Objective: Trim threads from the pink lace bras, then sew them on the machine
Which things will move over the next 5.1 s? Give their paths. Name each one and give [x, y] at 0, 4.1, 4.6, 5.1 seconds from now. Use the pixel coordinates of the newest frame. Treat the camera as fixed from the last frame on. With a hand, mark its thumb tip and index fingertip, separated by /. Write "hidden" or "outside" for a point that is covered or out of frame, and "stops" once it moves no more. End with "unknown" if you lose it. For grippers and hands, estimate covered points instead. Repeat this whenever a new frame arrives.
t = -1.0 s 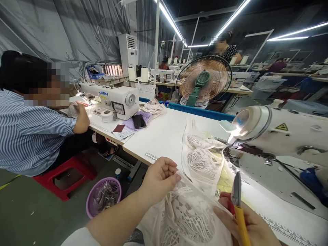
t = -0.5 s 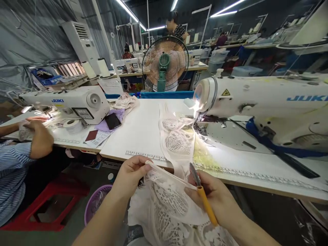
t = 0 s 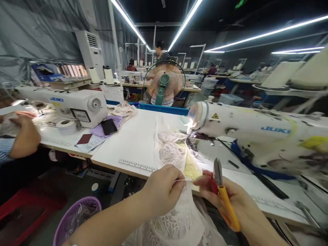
scissors with red and yellow handles: [221, 191] hidden outside outside
pale pink lace bra: [174, 219] [174, 223] [178, 224] outside
left hand: [181, 182]/[181, 187] [136, 175]/[132, 176] unknown

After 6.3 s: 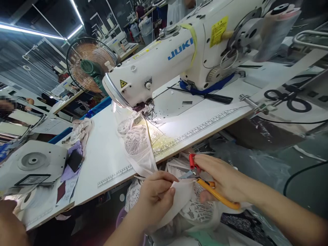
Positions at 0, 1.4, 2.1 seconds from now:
scissors with red and yellow handles: [205, 183] [198, 185] [196, 188]
pale pink lace bra: [184, 204] [174, 204] [171, 208]
left hand: [174, 187]/[177, 198] [164, 181]/[169, 189] [161, 186]/[167, 194]
right hand: [194, 200]/[200, 177] [189, 202]/[203, 184] [187, 202]/[201, 186]

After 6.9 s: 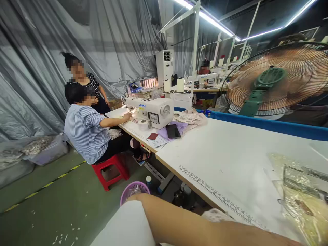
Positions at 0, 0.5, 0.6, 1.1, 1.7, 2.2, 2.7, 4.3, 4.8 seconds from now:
pale pink lace bra: hidden outside outside outside hidden outside outside hidden [216, 214]

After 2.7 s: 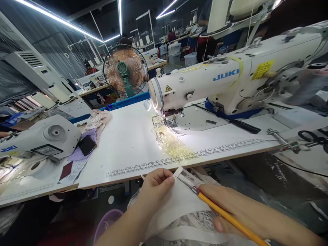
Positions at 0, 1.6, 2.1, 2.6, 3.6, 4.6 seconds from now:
scissors with red and yellow handles: [208, 200] hidden hidden [178, 202] [185, 192] [176, 186]
pale pink lace bra: [182, 212] hidden [136, 197] [153, 221] [159, 231] [165, 226]
left hand: [177, 178]/[172, 183] [168, 189]/[170, 191] [174, 198]/[165, 206] [146, 200]/[146, 206] [155, 195]/[147, 202] [161, 186]/[158, 195]

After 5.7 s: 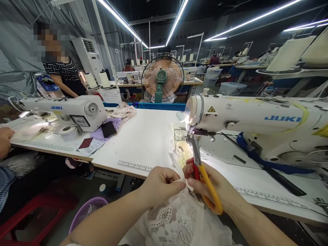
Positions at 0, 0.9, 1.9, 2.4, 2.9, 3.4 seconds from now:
scissors with red and yellow handles: [201, 172] [200, 200] [232, 164] [242, 152] stops
pale pink lace bra: [174, 219] [163, 216] [176, 199] [182, 201] [173, 190] [161, 176]
left hand: [187, 185]/[173, 189] [179, 186]/[171, 186] [169, 180]/[163, 183] unknown
right hand: [188, 179]/[189, 177] [197, 217]/[208, 211] unknown

